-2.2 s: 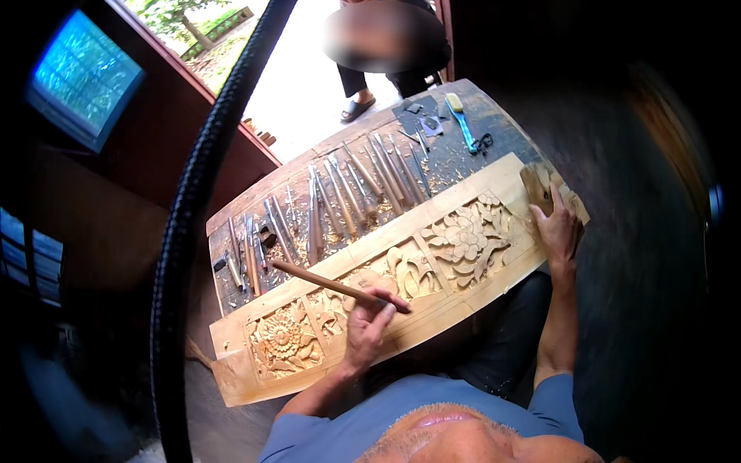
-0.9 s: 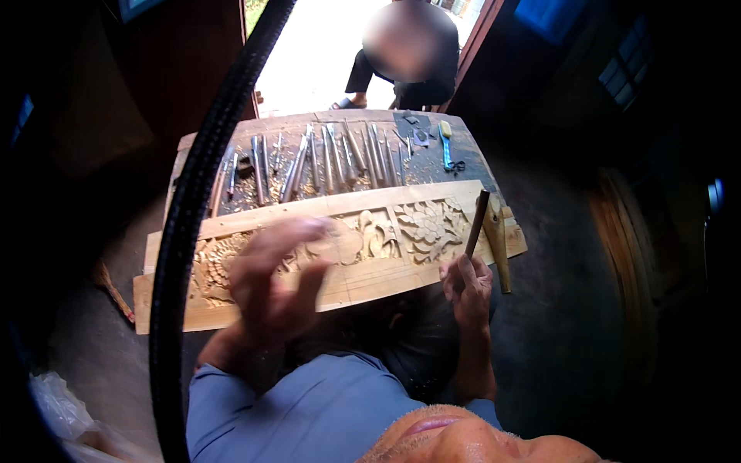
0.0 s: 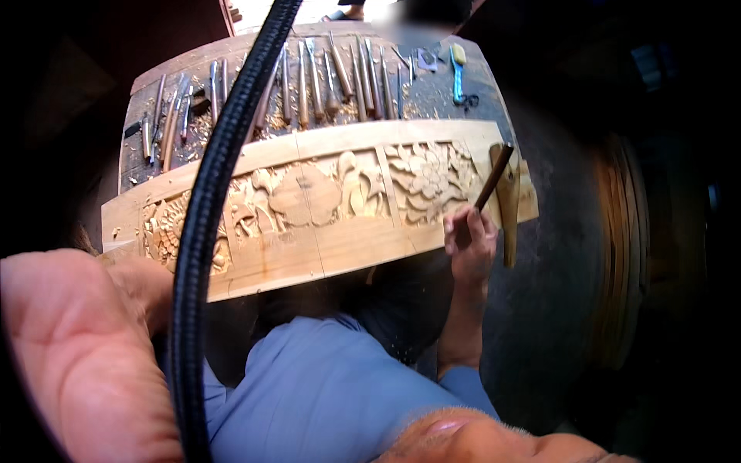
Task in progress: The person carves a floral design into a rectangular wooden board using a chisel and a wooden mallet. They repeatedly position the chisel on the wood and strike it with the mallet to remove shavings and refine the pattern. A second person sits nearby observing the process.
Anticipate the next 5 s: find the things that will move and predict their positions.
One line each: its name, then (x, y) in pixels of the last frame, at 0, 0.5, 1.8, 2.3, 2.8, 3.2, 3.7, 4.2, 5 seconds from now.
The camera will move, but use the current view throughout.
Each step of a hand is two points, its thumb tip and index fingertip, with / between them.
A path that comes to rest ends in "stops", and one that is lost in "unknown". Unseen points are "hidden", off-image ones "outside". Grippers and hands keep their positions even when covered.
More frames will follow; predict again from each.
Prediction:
long wooden-handled chisel: (487, 190) (482, 196) (347, 181) (326, 198) (310, 199) (320, 194) (338, 186) (353, 207) (351, 204)
left hand: outside outside (370, 213)/(374, 203) (368, 223)/(367, 207) (357, 214)/(358, 210) (366, 214)/(369, 215) (380, 221)/(379, 216) (377, 256)/(378, 254) (366, 251)/(365, 248)
right hand: (475, 202)/(457, 210) (470, 215)/(455, 227) (392, 247)/(392, 257) (398, 238)/(395, 245) (408, 229)/(401, 236) (416, 221)/(409, 228) (427, 212)/(419, 219) (430, 214)/(421, 220) (424, 217)/(416, 222)

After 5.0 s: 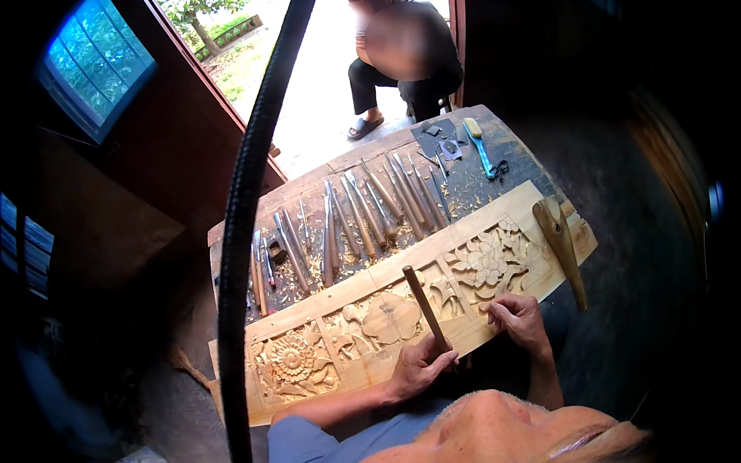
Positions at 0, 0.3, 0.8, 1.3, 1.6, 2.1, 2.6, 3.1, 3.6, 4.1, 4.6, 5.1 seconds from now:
long wooden-handled chisel: (430, 316) (431, 314) (429, 312) (434, 312) (436, 312) (441, 305) (444, 309) (483, 377) (483, 383) (474, 379) (472, 380) (233, 239)
wooden mallet: (562, 248) (562, 248) (562, 248) (562, 248) (562, 248) (562, 248) (562, 248) (561, 240) (589, 238) (555, 269) (560, 280) (563, 288)
left hand: (451, 351)/(450, 348) (453, 351)/(452, 347) (450, 350)/(448, 349) (455, 351)/(454, 346) (455, 352)/(455, 346) (458, 347)/(456, 344) (457, 355)/(456, 344) (463, 394)/(459, 387) (464, 396)/(461, 388) (465, 393)/(461, 383) (468, 390)/(465, 383) (265, 239)/(268, 242)
right hand: (495, 304)/(489, 310) (495, 303)/(489, 310) (592, 317)/(578, 311) (571, 321)/(561, 321) (565, 320)/(556, 321) (561, 320)/(553, 322) (568, 330)/(563, 331) (577, 247)/(588, 232) (600, 241)/(599, 235) (583, 272)/(563, 264) (589, 274)/(565, 261) (581, 271)/(560, 256)

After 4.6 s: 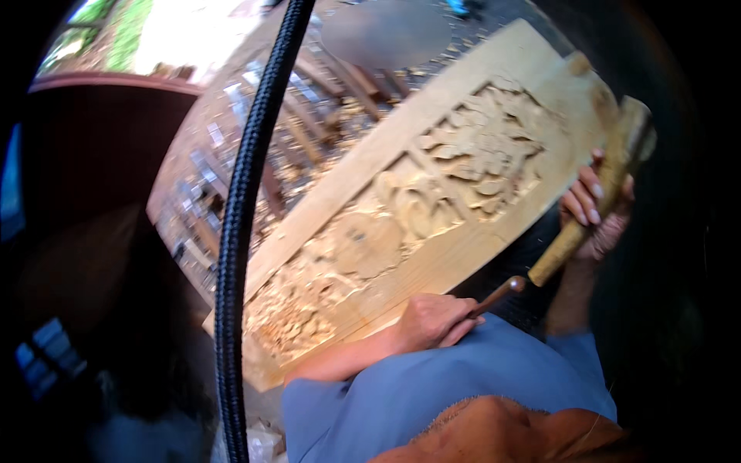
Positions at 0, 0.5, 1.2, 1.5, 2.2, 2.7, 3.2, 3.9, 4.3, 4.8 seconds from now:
long wooden-handled chisel: (484, 306) (152, 230) (154, 224) (177, 241) (311, 171) (323, 160) (325, 156) (328, 152) (329, 151) (335, 148)
left hand: (481, 319)/(476, 311) (181, 207)/(188, 206) (178, 195)/(184, 192) (184, 218)/(193, 209) (377, 174)/(374, 165) (388, 170)/(385, 164) (389, 169)/(389, 162) stops
right hand: (632, 182)/(600, 151) (618, 168)/(591, 140) (616, 168)/(591, 141) (617, 167)/(591, 140) (621, 180)/(591, 156) (616, 170)/(585, 149) (613, 168)/(584, 148) stops

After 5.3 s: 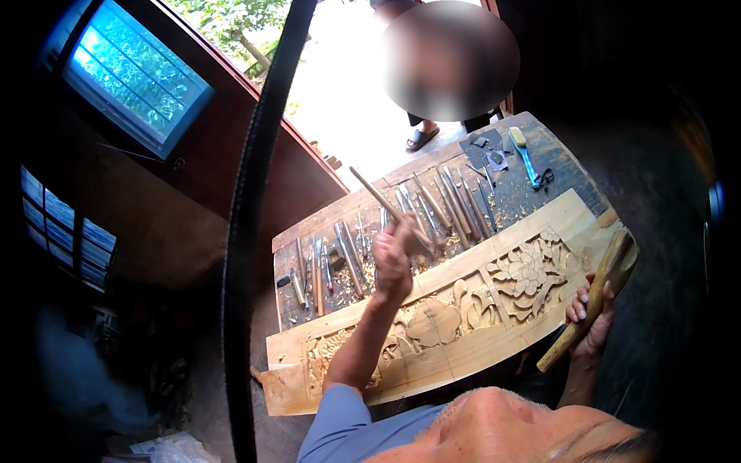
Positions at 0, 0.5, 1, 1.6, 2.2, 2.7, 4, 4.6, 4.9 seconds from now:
long wooden-handled chisel: (390, 211) (441, 273) (451, 276) stops
wooden mallet: (592, 300) (592, 301) (593, 301) (594, 301) (591, 301) (592, 302) (547, 304) stops
left hand: (412, 221)/(420, 220) (460, 296)/(464, 293) (470, 304)/(470, 301) (472, 305)/(471, 302) (472, 307)/(471, 303) (472, 307)/(472, 303) (468, 302)/(471, 297) stops
right hand: (609, 281)/(590, 274) (610, 283)/(590, 276) (610, 283)/(592, 276) (611, 285)/(592, 277) (609, 283)/(589, 277) (607, 282)/(587, 278) (548, 289)/(531, 294) stops

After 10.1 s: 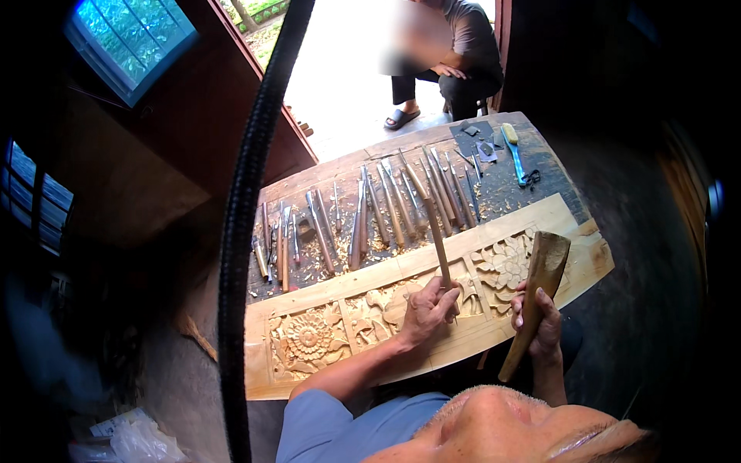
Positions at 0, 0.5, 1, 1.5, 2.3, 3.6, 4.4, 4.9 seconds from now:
long wooden-handled chisel: (442, 259) (440, 257) (434, 257) (437, 254) (260, 212) (408, 274) stops
left hand: (456, 290)/(457, 288) (455, 289)/(456, 285) (449, 288)/(450, 283) (452, 289)/(452, 283) (282, 215)/(280, 214) (434, 301)/(434, 296) stops
right hand: (541, 287)/(522, 287) (542, 286)/(521, 288) (557, 284)/(532, 284) (555, 285)/(532, 283) (557, 280)/(535, 277) (551, 284)/(527, 284) stops

